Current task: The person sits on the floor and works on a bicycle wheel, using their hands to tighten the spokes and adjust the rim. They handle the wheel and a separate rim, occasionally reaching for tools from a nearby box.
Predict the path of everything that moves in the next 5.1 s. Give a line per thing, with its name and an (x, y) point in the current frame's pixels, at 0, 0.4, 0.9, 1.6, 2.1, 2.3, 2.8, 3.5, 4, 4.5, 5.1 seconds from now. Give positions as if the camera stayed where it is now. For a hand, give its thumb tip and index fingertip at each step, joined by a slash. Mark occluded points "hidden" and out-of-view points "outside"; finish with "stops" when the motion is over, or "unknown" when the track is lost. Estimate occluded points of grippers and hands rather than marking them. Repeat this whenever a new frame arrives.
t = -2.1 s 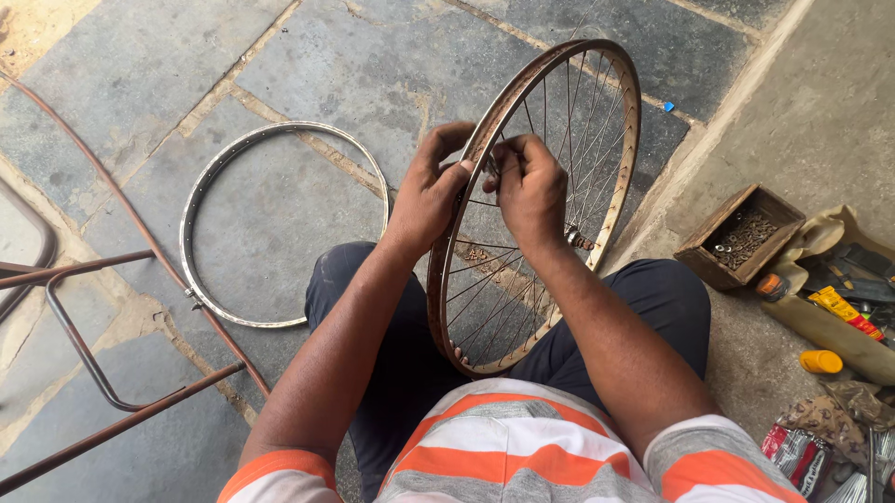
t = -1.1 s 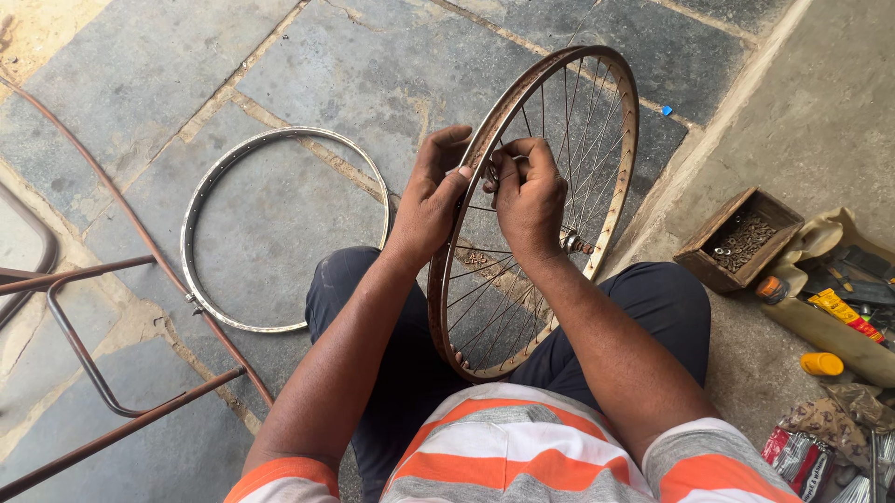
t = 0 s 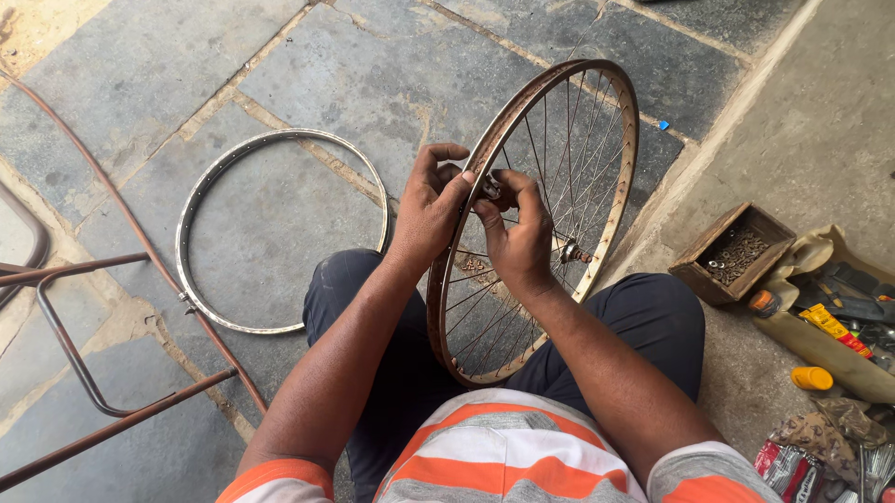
rusty spoked bicycle wheel: (534, 222) (536, 225) (537, 216) (545, 206) (546, 207) (544, 211) (540, 215) (546, 214) (541, 214) stops
small metal spoke wrench: (491, 187) (491, 183) (494, 173) (479, 203) (480, 205) (478, 204) (472, 208) stops
left hand: (469, 177)/(461, 153) (469, 175)/(461, 147) (463, 179)/(457, 156) (454, 191)/(449, 173) (455, 192)/(457, 174) (455, 193)/(457, 175) (453, 194)/(455, 179) (459, 217)/(456, 170) (453, 208)/(439, 187) (452, 208)/(440, 196) (451, 209)/(436, 199)
right hand: (482, 202)/(499, 181) (491, 183)/(489, 176) (506, 170)/(508, 163) (485, 209)/(491, 196) (459, 212)/(479, 207) (463, 216)/(478, 214) (470, 213)/(472, 199) (483, 193)/(476, 196) (473, 205)/(469, 192) (466, 220)/(474, 194) (463, 222)/(476, 200)

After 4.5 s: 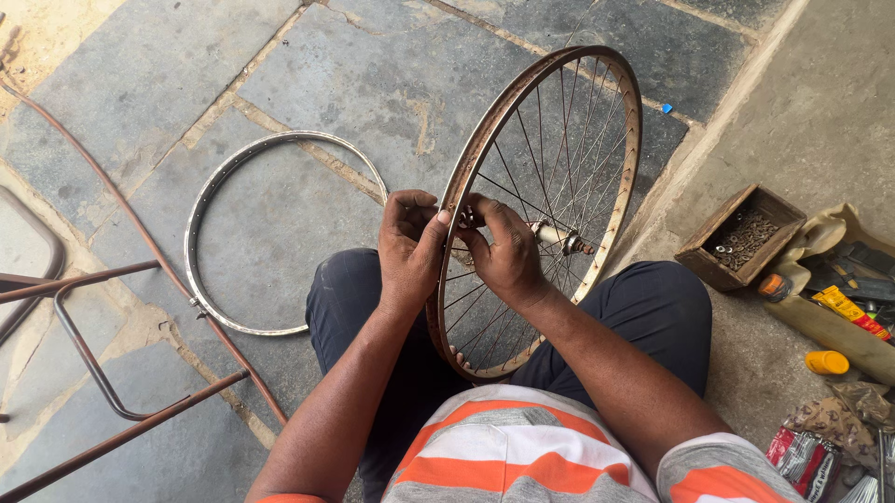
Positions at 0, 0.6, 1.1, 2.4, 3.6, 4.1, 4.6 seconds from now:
right hand: (460, 226)/(466, 200) (457, 228)/(468, 205) (459, 224)/(473, 204) (458, 235)/(471, 207) (460, 241)/(470, 209) (471, 203)/(467, 206) (471, 209)/(461, 211)

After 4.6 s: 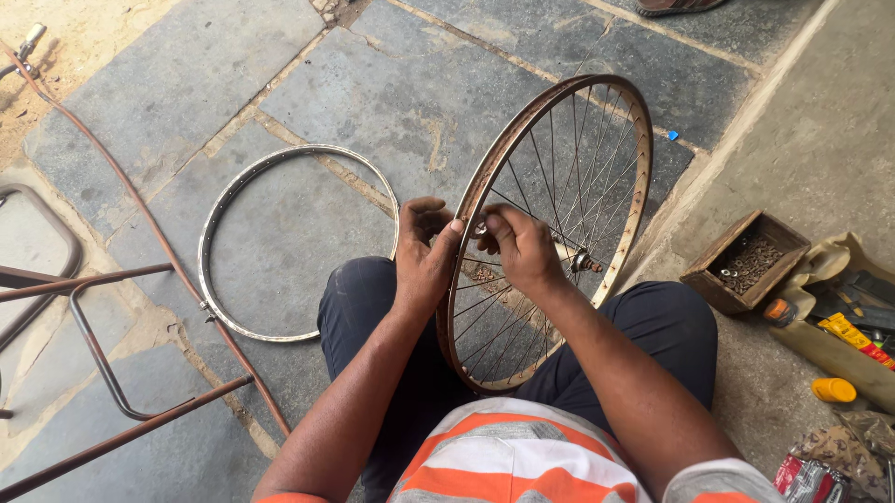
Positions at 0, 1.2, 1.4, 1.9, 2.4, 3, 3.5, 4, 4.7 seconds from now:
left hand: (459, 227)/(441, 208) (460, 226)/(449, 221) (465, 227)/(474, 213) (463, 220)/(451, 218) (447, 207)/(441, 204) (476, 190)/(478, 180) (479, 185)/(475, 180) (480, 187)/(480, 177) (477, 186)/(473, 180)
right hand: (484, 219)/(474, 221) (472, 237)/(477, 219) (488, 212)/(484, 216) (480, 221)/(481, 215) (484, 222)/(481, 213) (481, 223)/(484, 216) stops

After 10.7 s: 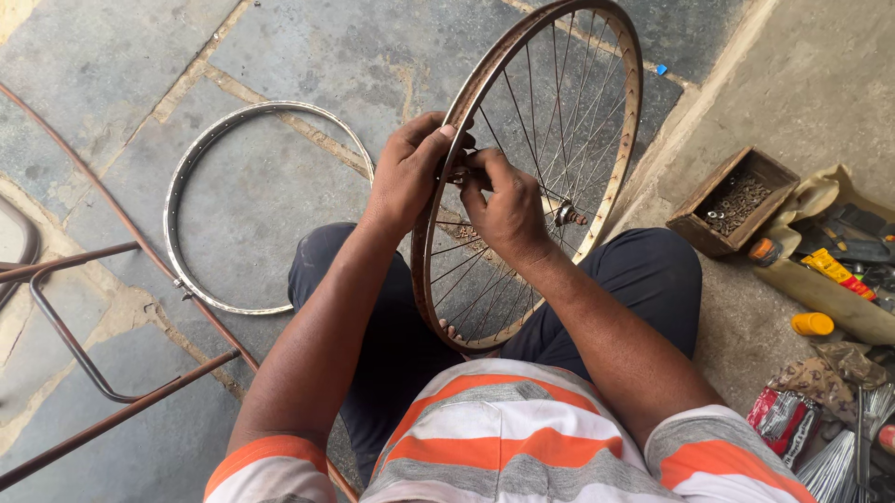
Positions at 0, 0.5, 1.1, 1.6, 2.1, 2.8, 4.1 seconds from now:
small metal spoke wrench: (460, 170) (493, 104) (492, 111) (486, 117) (476, 118) (480, 118) (480, 133)
left hand: (450, 129)/(462, 135) (448, 119)/(461, 139) (456, 120)/(456, 93) (469, 90)/(475, 82) (463, 95)/(474, 87) (460, 95)/(459, 114) (460, 117)/(453, 101)
right hand: (466, 180)/(468, 164) (506, 106)/(512, 102) (472, 125)/(493, 120) (473, 126)/(493, 119) (484, 115)/(485, 103) (476, 135)/(499, 102) (499, 121)/(467, 139)

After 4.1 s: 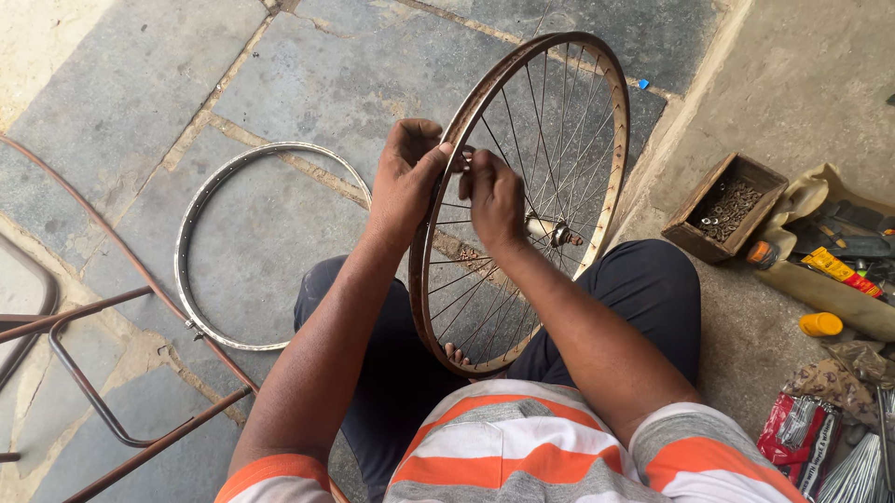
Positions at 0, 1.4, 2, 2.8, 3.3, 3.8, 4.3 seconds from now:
small metal spoke wrench: (466, 159) (465, 174) (465, 173) (468, 171) (462, 184) stops
left hand: (444, 147)/(437, 132) (445, 163)/(432, 141) (443, 158)/(430, 146) (445, 159)/(443, 140) (440, 164)/(432, 136) (439, 165)/(431, 152) (441, 165)/(428, 148)
right hand: (482, 147)/(455, 165) (475, 161)/(458, 174) (459, 173)/(469, 159) (468, 170)/(472, 158) (469, 168)/(464, 168) (461, 178)/(464, 175) (465, 177)/(458, 173)

